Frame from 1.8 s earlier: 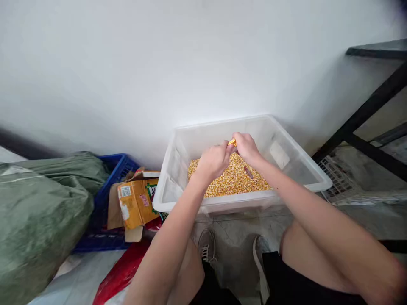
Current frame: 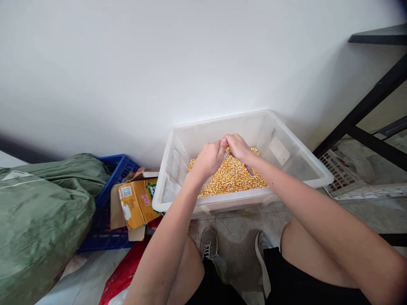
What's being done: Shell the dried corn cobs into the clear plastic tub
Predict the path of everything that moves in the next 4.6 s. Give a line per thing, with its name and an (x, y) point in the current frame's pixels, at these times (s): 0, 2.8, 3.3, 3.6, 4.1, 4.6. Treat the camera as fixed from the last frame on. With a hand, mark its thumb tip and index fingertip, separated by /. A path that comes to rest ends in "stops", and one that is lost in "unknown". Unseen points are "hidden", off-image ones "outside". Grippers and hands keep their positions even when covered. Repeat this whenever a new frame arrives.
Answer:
pale, mostly shelled corn cob: (219, 154) (220, 145) (220, 148) (222, 148) (216, 147) (221, 146)
left hand: (227, 141)/(226, 155) (226, 155)/(222, 147) (221, 158)/(223, 154) (225, 160)/(230, 155) (214, 156)/(215, 152) (219, 158)/(221, 154)
right hand: (225, 138)/(228, 148) (228, 124)/(224, 130) (233, 122)/(226, 129) unknown

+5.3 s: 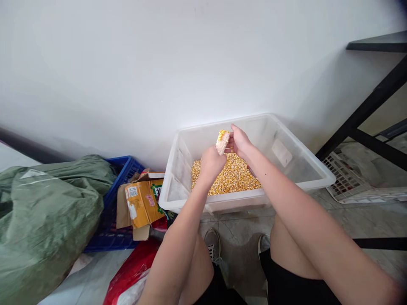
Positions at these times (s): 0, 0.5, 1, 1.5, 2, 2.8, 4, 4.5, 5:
pale, mostly shelled corn cob: (220, 147) (223, 147) (219, 148) (210, 157) (219, 158) (216, 164) (217, 157) (216, 162) (214, 155)
left hand: (220, 158)/(223, 153) (220, 156)/(221, 153) (218, 158)/(220, 153) (214, 154)/(218, 154) (220, 159)/(225, 160) (220, 163)/(222, 164) unknown
right hand: (230, 125)/(224, 136) (231, 126)/(227, 135) (228, 123)/(226, 134) (217, 136)/(228, 148) (230, 141)/(234, 154) (227, 151)/(232, 162) (223, 140)/(230, 161) (223, 148)/(229, 162) (238, 130)/(236, 144)

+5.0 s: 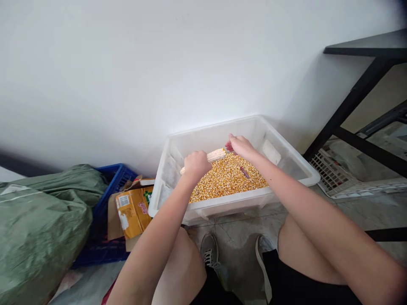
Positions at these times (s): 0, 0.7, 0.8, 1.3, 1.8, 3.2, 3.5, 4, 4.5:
pale, mostly shelled corn cob: (206, 159) (207, 160) (206, 164) (206, 163) (205, 166) (207, 164) (211, 154) (204, 149) (194, 150)
left hand: (205, 165)/(204, 161) (215, 142)/(218, 156) (215, 140)/(217, 158) (213, 140)/(215, 161) (212, 141)/(215, 160) (210, 146)/(216, 151) (206, 145)/(204, 150) (216, 150)/(211, 152) (192, 137)/(197, 147)
right hand: (228, 134)/(227, 148) (216, 141)/(217, 146) (215, 142)/(215, 148) (212, 146)/(213, 152) (212, 147)/(213, 152) (214, 145)/(213, 150) (216, 137)/(217, 142) (216, 130)/(212, 133) (209, 154)/(209, 159)

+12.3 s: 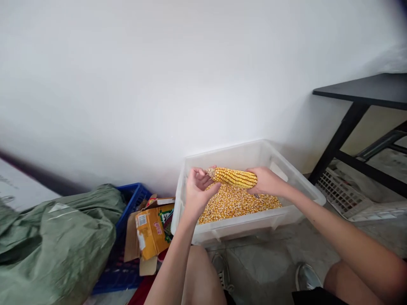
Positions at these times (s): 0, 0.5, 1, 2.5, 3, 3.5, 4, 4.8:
full yellow ear of corn: (233, 177) (234, 171) (237, 173) (242, 186) (242, 191) (227, 203) (216, 222) (219, 193)
left hand: (220, 185)/(207, 177) (234, 172)/(225, 168) (223, 172)/(222, 178) (232, 178)/(225, 166) (222, 172)/(226, 175) (208, 189)/(205, 193) (195, 215)/(195, 222) unknown
right hand: (251, 191)/(249, 184) (241, 189)/(245, 183) (248, 187)/(253, 181) (247, 203)/(244, 198) (241, 205)/(241, 199) (235, 219)/(235, 206) (238, 233)/(229, 220) (230, 209)/(226, 201)

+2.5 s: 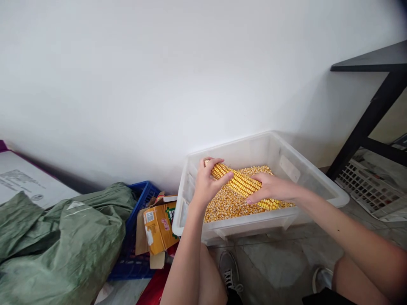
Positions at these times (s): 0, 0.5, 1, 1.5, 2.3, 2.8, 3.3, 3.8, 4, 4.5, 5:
full yellow ear of corn: (243, 184) (243, 189) (226, 203) (214, 223) (219, 191) (227, 186) (227, 184) (234, 173) (239, 167) (240, 170) (245, 162)
left hand: (231, 175)/(224, 161) (220, 168)/(226, 171) (206, 187)/(203, 191) (189, 216)/(190, 223) unknown
right hand: (248, 203)/(246, 197) (243, 204)/(244, 198) (236, 220)/(236, 205) (239, 236)/(230, 220) (230, 209)/(227, 199) (227, 195)/(228, 192) (229, 175)/(225, 190) (238, 162)/(233, 180) (241, 159)/(235, 173) (241, 160)/(233, 173) (250, 153)/(239, 168)

